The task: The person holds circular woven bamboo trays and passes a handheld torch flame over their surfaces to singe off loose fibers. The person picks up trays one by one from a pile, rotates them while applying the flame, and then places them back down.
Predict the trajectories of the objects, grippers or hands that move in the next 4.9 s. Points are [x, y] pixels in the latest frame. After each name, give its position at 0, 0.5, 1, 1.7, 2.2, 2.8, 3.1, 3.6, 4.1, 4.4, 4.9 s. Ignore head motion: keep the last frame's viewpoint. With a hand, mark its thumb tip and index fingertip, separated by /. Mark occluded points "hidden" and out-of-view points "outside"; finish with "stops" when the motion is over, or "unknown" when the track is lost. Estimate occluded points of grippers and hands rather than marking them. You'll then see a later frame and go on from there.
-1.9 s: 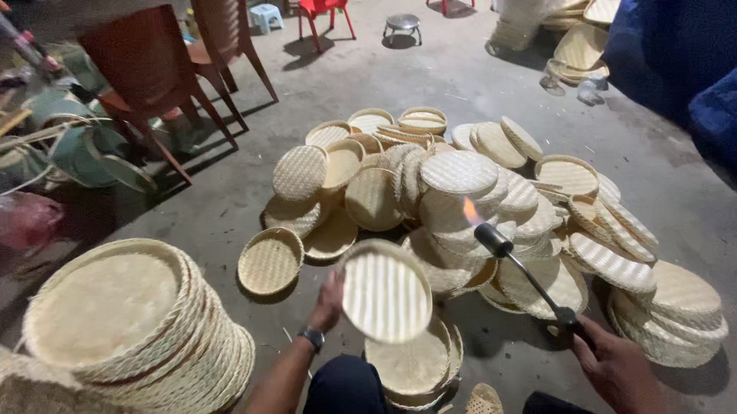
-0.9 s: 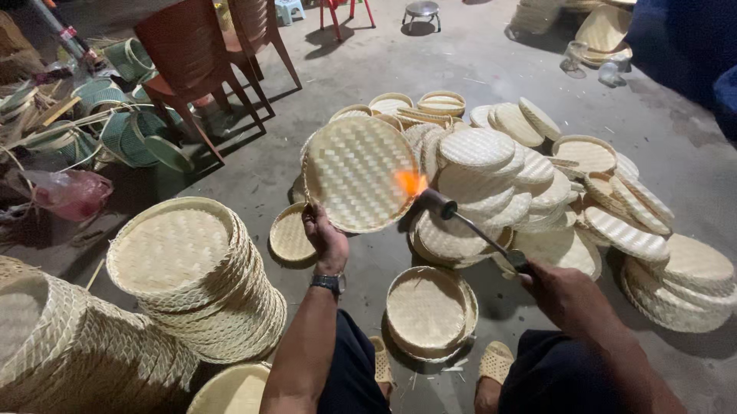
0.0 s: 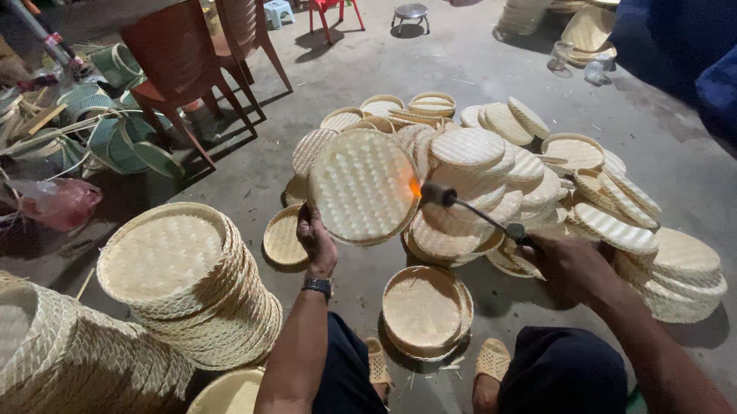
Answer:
handheld gas torch: [484, 216] [489, 206] [487, 200] [463, 205] [460, 241] [451, 213] [518, 161] [533, 148] [494, 180] [454, 240] [439, 253]
round woven bamboo tray: [364, 187] [376, 199] [383, 210] [393, 210] [374, 193] [388, 197] [407, 198] [463, 225] [465, 287] [404, 216] [335, 179]
left hand: [313, 208]/[317, 198] [325, 204]/[328, 196] [336, 205]/[338, 199] [343, 203]/[348, 196] [325, 207]/[331, 200] [332, 207]/[338, 203] [351, 225]/[366, 217] [385, 254]/[399, 236] [394, 248]/[409, 246] [347, 228]/[354, 219] [284, 213]/[286, 202]
right hand: [523, 250]/[524, 249] [527, 243]/[524, 242] [523, 235]/[518, 230] [497, 238]/[500, 234] [494, 269]/[492, 264] [486, 257]/[491, 252] [519, 215]/[529, 223] [537, 215]/[541, 216] [524, 237]/[522, 222] [499, 271]/[496, 263] [482, 291]/[480, 288]

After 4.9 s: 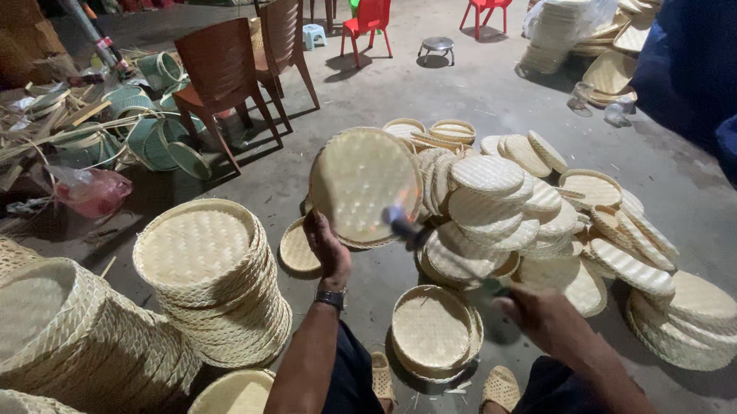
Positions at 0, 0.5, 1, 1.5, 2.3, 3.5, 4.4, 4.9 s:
handheld gas torch: [461, 266] [471, 264] [485, 266] [491, 252] [456, 256] [515, 273] [483, 257] [502, 243]
round woven bamboo tray: [365, 187] [354, 194] [363, 203] [370, 210] [396, 231] [403, 271] [405, 244] [411, 242]
left hand: [315, 215]/[317, 205] [307, 224]/[308, 219] [311, 224]/[313, 218] [319, 222]/[319, 213] [345, 220]/[348, 219] [399, 263]/[394, 252] [372, 238]/[383, 234] [362, 237]/[376, 234]
right hand: [501, 306]/[498, 304] [505, 302]/[505, 295] [526, 296]/[521, 295] [532, 286]/[530, 284] [502, 284]/[493, 280] [554, 315]/[549, 310] [526, 294]/[517, 290] [532, 283]/[526, 283]

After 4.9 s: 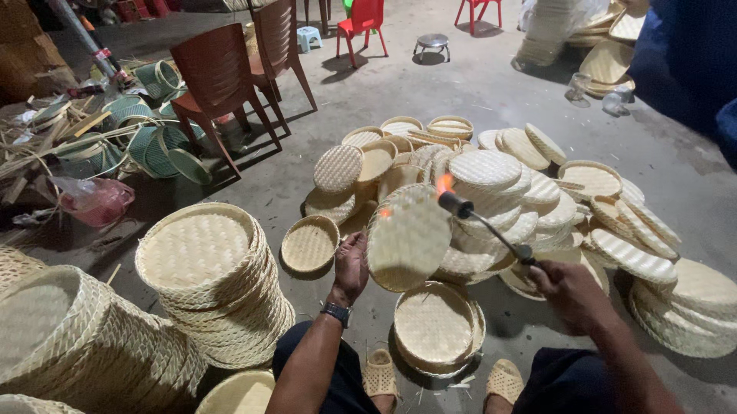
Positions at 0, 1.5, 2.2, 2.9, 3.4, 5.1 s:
handheld gas torch: [499, 235] [461, 261] [470, 241] [462, 273] [439, 263] hidden
round woven bamboo tray: [409, 237] [377, 218] [385, 213] [363, 202] [378, 215] [245, 407]
left hand: [361, 234]/[374, 231] [338, 230]/[341, 218] [332, 233]/[344, 220] [327, 236]/[325, 225] [334, 228]/[336, 219] outside
right hand: [529, 273]/[524, 273] [498, 291]/[493, 287] [516, 274]/[510, 270] [513, 305]/[509, 305] [488, 296]/[480, 289] unknown

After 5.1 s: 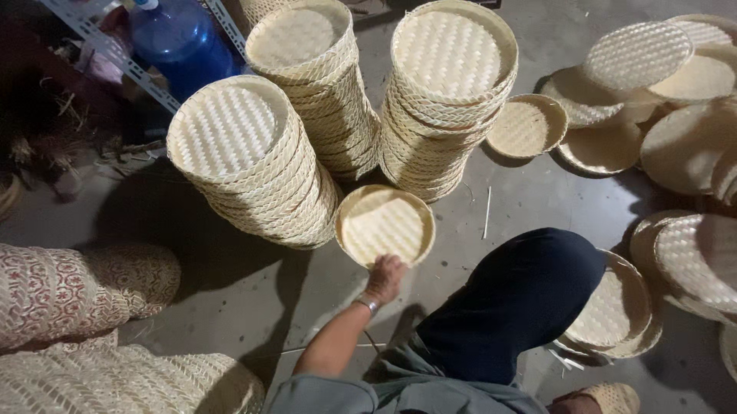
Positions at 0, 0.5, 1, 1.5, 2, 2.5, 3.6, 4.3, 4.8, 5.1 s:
round woven bamboo tray: [603, 301] [603, 301] [603, 301] [603, 301] [605, 309] [630, 306] [701, 126] [709, 152] [697, 178] [688, 196]
left hand: [399, 264]/[404, 268] [386, 259]/[387, 241] [630, 188]/[620, 178] [590, 307]/[577, 303] [580, 302]/[552, 282] [633, 299]/[623, 295] [636, 155]/[639, 148] [645, 159]/[643, 155] [649, 162]/[640, 167] [647, 171]/[650, 167]

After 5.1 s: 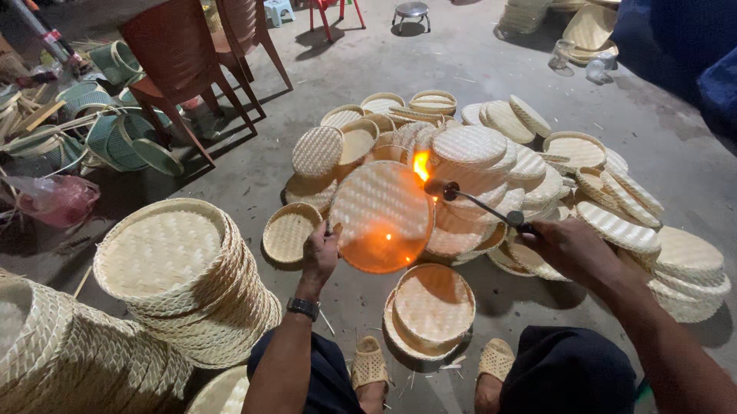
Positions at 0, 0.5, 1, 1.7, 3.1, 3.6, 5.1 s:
handheld gas torch: [486, 207] [463, 239] [459, 204] [484, 202] [488, 181] [438, 230] [465, 219]
round woven bamboo tray: [381, 217] [384, 217] [391, 221] [392, 220] [476, 296] [384, 208] [351, 205]
left hand: [338, 230]/[339, 225] [342, 229]/[344, 223] [350, 231]/[351, 230] [353, 239]/[354, 237] [423, 247]/[429, 248] [336, 225]/[339, 218] [302, 224]/[307, 217]
right hand: [520, 238]/[526, 236] [502, 261]/[497, 256] [495, 241]/[497, 239] [514, 243]/[513, 236] [516, 236]/[519, 222] [479, 265]/[473, 255] [501, 251]/[502, 249]

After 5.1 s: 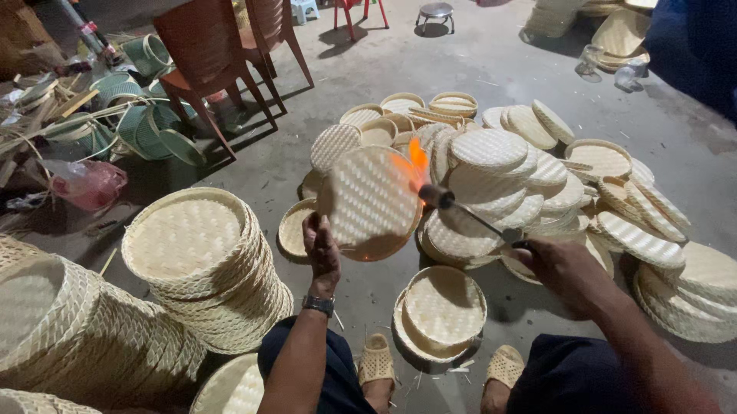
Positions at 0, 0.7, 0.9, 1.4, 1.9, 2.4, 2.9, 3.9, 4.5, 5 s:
handheld gas torch: [484, 223] [486, 226] [488, 239] [443, 227] [472, 219] [499, 264] [532, 254] [475, 252] [500, 238] [508, 242]
round woven bamboo tray: [370, 204] [380, 219] [379, 218] [401, 229] [393, 226] [386, 248] [378, 266] [396, 247] [400, 237] [395, 231]
left hand: [321, 219]/[326, 213] [336, 222]/[334, 215] [334, 222]/[333, 215] [354, 225]/[354, 220] [344, 222]/[344, 217] [354, 230]/[353, 223] [363, 242]/[380, 225] [362, 236]/[373, 229] [354, 245]/[360, 228] [352, 252]/[353, 234]
right hand: [520, 257]/[520, 255] [522, 260]/[527, 263] [522, 267]/[522, 268] [492, 257]/[487, 255] [509, 263]/[511, 258] [537, 301]/[532, 294] [573, 302]/[571, 293] [526, 287]/[515, 281] [534, 280]/[529, 277] [547, 278]/[539, 274]

